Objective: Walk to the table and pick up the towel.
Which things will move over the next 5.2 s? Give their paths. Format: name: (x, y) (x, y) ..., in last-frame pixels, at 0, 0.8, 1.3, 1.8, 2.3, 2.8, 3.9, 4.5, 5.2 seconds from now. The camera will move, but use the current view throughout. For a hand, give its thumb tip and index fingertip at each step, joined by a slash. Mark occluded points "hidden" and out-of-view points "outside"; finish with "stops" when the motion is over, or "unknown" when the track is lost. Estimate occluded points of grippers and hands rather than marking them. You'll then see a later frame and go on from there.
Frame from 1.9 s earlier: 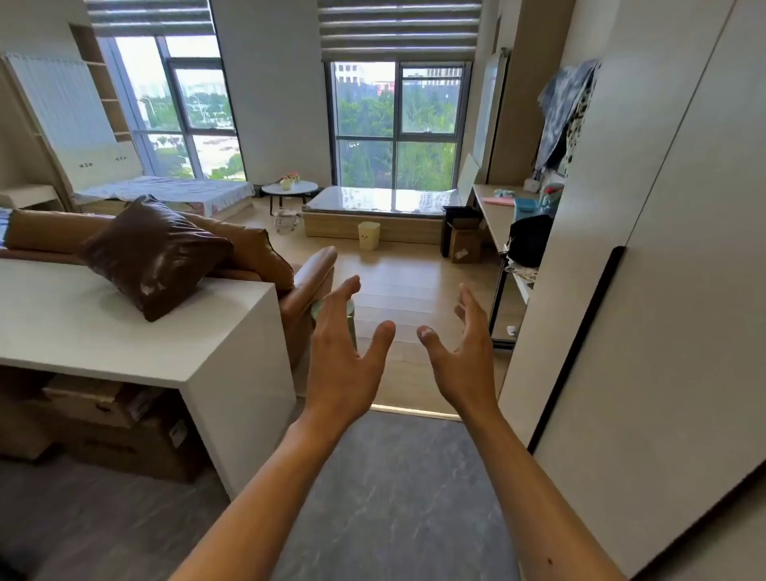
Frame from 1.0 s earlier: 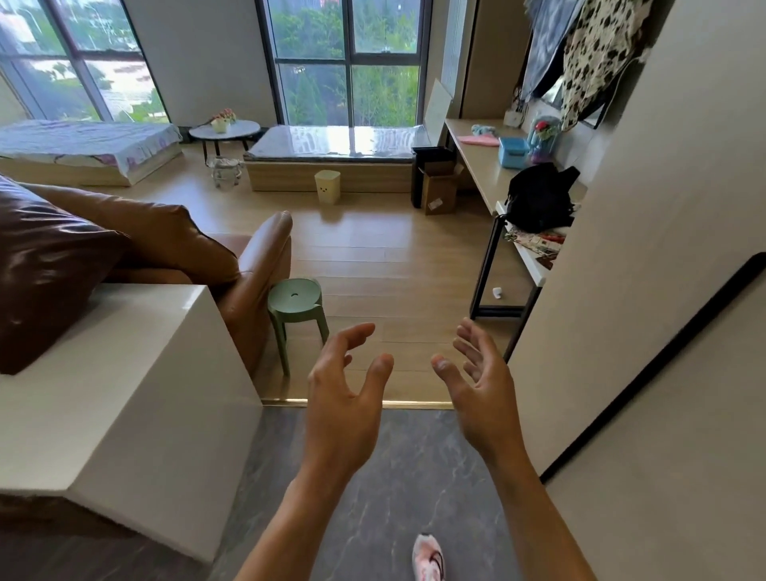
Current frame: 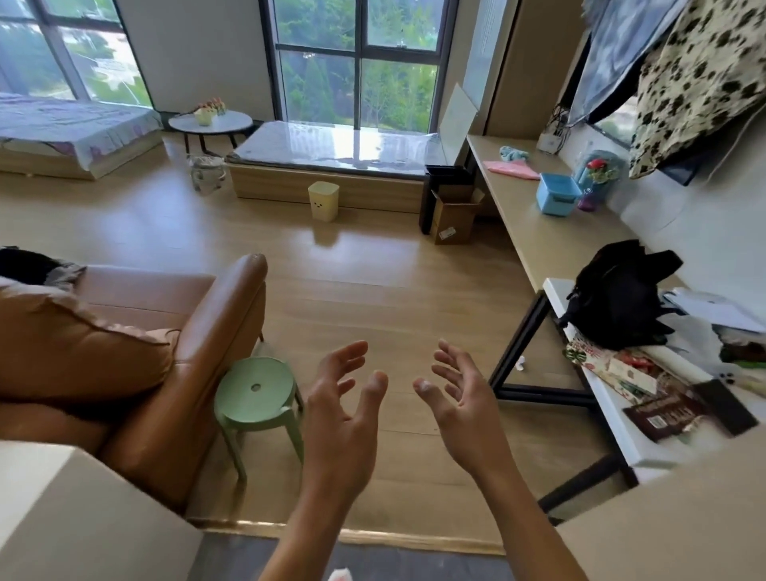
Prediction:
left hand: (382, 369)/(369, 340) (349, 175)/(345, 171) (308, 130)/(305, 123) (276, 91)/(274, 92) (239, 73)/(237, 71) (204, 68)/(203, 65) (164, 51)/(165, 52) (157, 52)/(159, 52) (170, 74)/(171, 75)
right hand: (417, 376)/(437, 336) (364, 190)/(376, 179) (323, 142)/(329, 133) (288, 107)/(295, 102) (247, 85)/(250, 82) (215, 79)/(218, 75) (173, 64)/(176, 62) (170, 70)/(172, 68) (180, 88)/(183, 92)

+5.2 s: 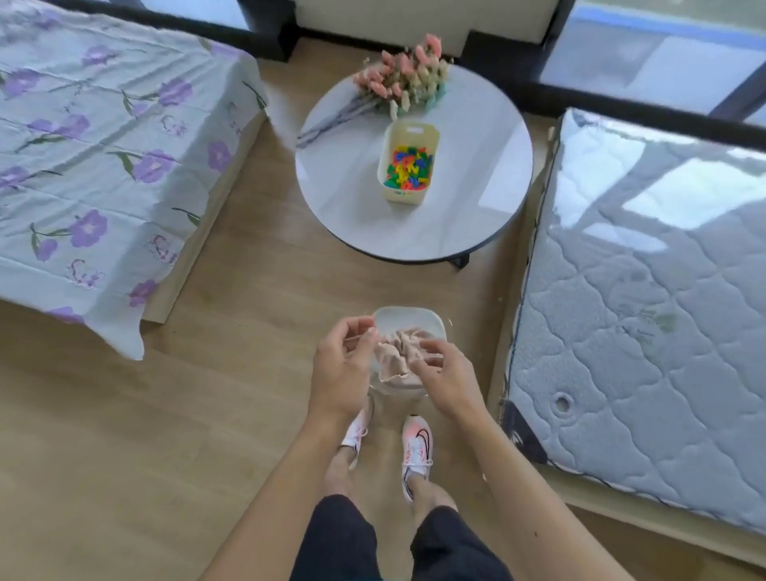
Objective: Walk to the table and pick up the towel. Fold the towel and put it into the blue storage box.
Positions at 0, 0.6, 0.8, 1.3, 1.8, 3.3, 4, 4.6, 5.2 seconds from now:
beige towel: (401, 353) (401, 353) (414, 348) (415, 346) (410, 320) outside hidden hidden hidden
left hand: (373, 330)/(378, 325) (371, 331)/(373, 329) (366, 336)/(369, 335) (364, 341)/(365, 339) (409, 335)/(400, 298) unknown
right hand: (409, 359)/(416, 346) (389, 362)/(395, 355) (386, 365)/(393, 360) (388, 358)/(393, 353) (413, 332)/(402, 321) unknown

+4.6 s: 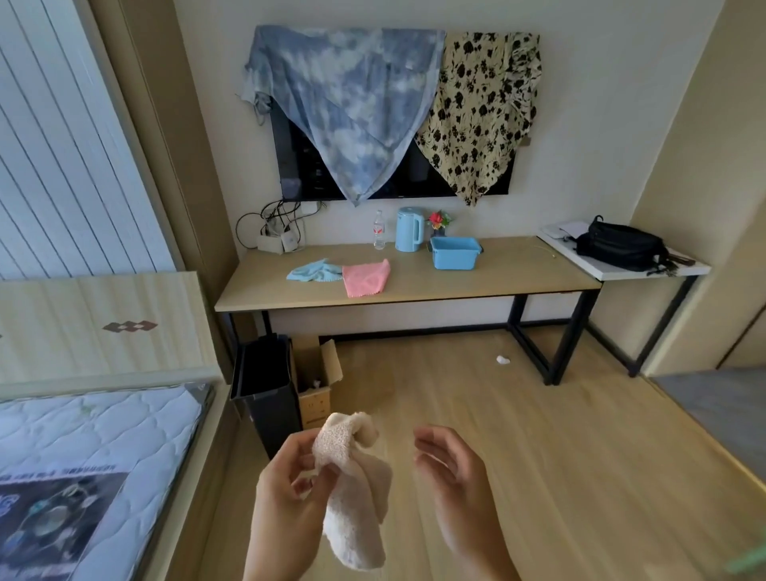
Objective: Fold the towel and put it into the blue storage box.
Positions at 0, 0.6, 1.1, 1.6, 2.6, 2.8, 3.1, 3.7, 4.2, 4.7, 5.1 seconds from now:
beige towel: (353, 489) (385, 249) (408, 212) (405, 204) (391, 206) (392, 203) (396, 194) (401, 186) (404, 182) (403, 196) (401, 203)
pink towel: (366, 278) (366, 278) (366, 278) (366, 278) (342, 274) stops
left hand: (340, 468)/(338, 442) (380, 277)/(381, 265) (395, 234)/(396, 229) (397, 230)/(399, 223) (362, 274)/(352, 265) (377, 242)/(373, 244) (399, 213)/(398, 216) (396, 204)/(396, 206) (399, 205)/(389, 202) (376, 214)/(380, 212) (377, 234)/(377, 234)
right hand: (415, 455)/(411, 436) (416, 290)/(414, 279) (417, 238)/(416, 232) (404, 228)/(402, 224) (396, 231)/(398, 229) (396, 228)/(397, 226) (398, 223)/(399, 217) (404, 208)/(406, 206) (409, 196)/(410, 194) (418, 205)/(417, 202) (422, 233)/(421, 229)

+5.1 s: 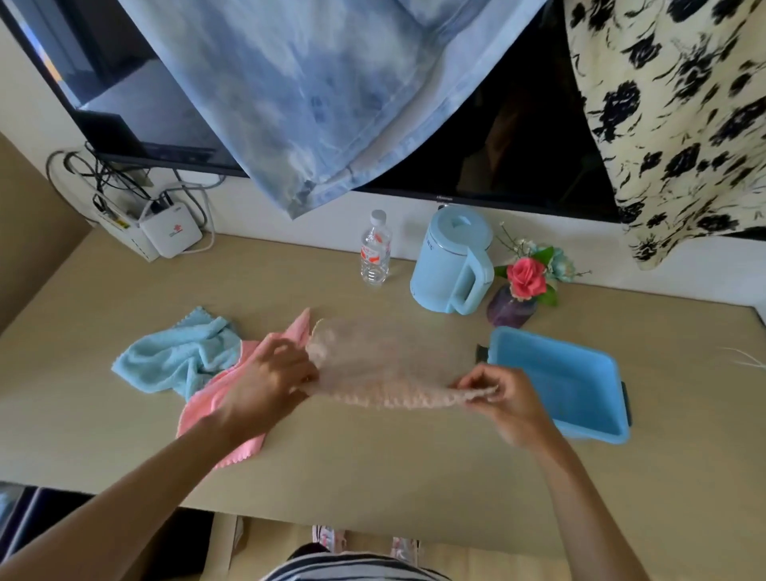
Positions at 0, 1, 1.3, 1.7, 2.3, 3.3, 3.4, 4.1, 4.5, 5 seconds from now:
beige towel: (393, 363) (370, 448) (368, 449) (370, 447) (371, 451) (381, 435) (380, 436) (373, 404) (375, 398) (374, 396)
left hand: (309, 384)/(311, 380) (326, 406)/(325, 414) (325, 405)/(323, 405) (319, 434)/(297, 406) (309, 445)/(319, 435) (346, 465)/(370, 449) (337, 491)/(362, 477) (368, 441)/(357, 447) (359, 393)/(346, 405) (354, 394)/(345, 377)
right hand: (460, 405)/(459, 395) (439, 433)/(447, 457) (436, 426)/(442, 448) (431, 455)/(444, 453) (427, 479)/(435, 461) (402, 520)/(389, 486) (415, 516)/(397, 490) (372, 444)/(383, 435) (387, 397)/(399, 373) (382, 389)/(408, 347)

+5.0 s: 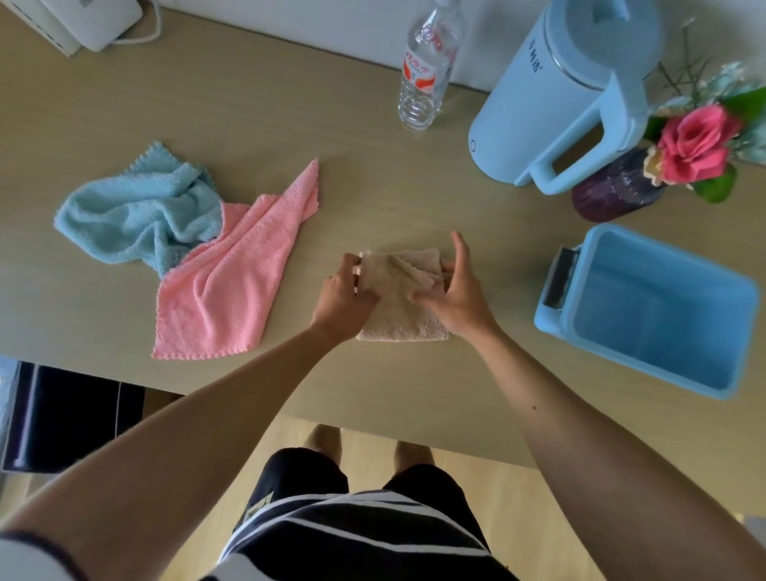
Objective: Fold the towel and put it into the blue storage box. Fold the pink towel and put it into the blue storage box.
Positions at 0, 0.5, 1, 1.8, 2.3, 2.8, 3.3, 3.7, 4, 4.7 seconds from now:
beige towel: (402, 296) (403, 297) (405, 296) (409, 312) (656, 323) (677, 317) (632, 312) (612, 314) (612, 313) (628, 314)
left hand: (376, 291)/(365, 267) (369, 296)/(362, 249) (389, 328)/(385, 268) (399, 324)/(393, 303) (652, 312)/(656, 290) (658, 326)/(674, 288) (615, 336)/(632, 287) (589, 334)/(602, 276) (590, 327)/(603, 277) (477, 314)/(466, 265)
right hand: (413, 289)/(455, 234) (430, 270)/(438, 268) (411, 315)/(438, 267) (441, 333)/(458, 326) (663, 375)/(737, 351) (725, 350)/(711, 311) (671, 332)/(679, 288) (649, 339)/(646, 312) (645, 324)/(640, 294) (511, 289)/(534, 254)

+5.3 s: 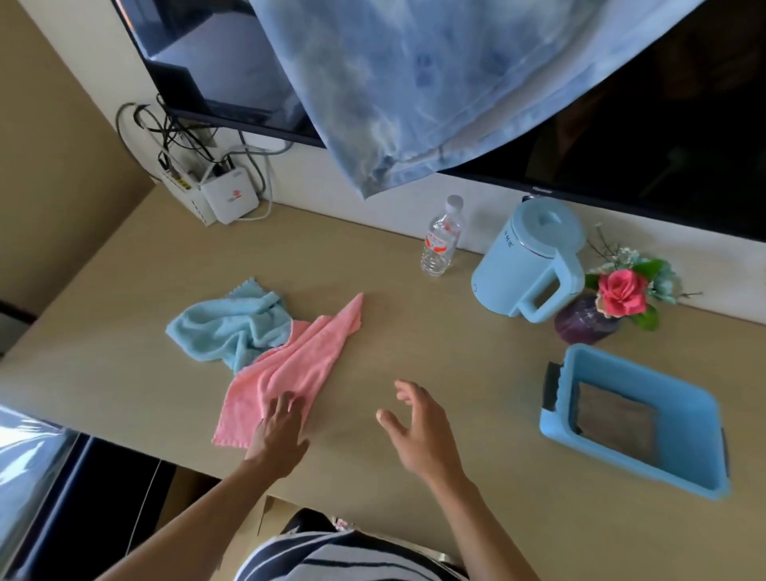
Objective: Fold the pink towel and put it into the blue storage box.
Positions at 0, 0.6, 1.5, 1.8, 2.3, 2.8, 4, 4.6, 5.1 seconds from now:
pink towel: (283, 375) (329, 394) (411, 314) (402, 340) (387, 432) (393, 421) (377, 420) (378, 406) (379, 396)
left hand: (305, 448)/(298, 404) (332, 359)/(344, 359) (300, 267)/(317, 260) (310, 349)/(315, 342) (315, 424)/(321, 419) (338, 370)/(338, 370) (370, 428)/(393, 418) (362, 495)/(366, 463) (355, 396)/(341, 408)
right hand: (380, 410)/(396, 384) (333, 404)/(348, 367) (496, 300)/(487, 296) (479, 381)/(473, 374) (458, 472)/(451, 466) (467, 412)/(462, 412) (402, 501)/(395, 465) (395, 458)/(408, 475) (405, 396)/(406, 394)

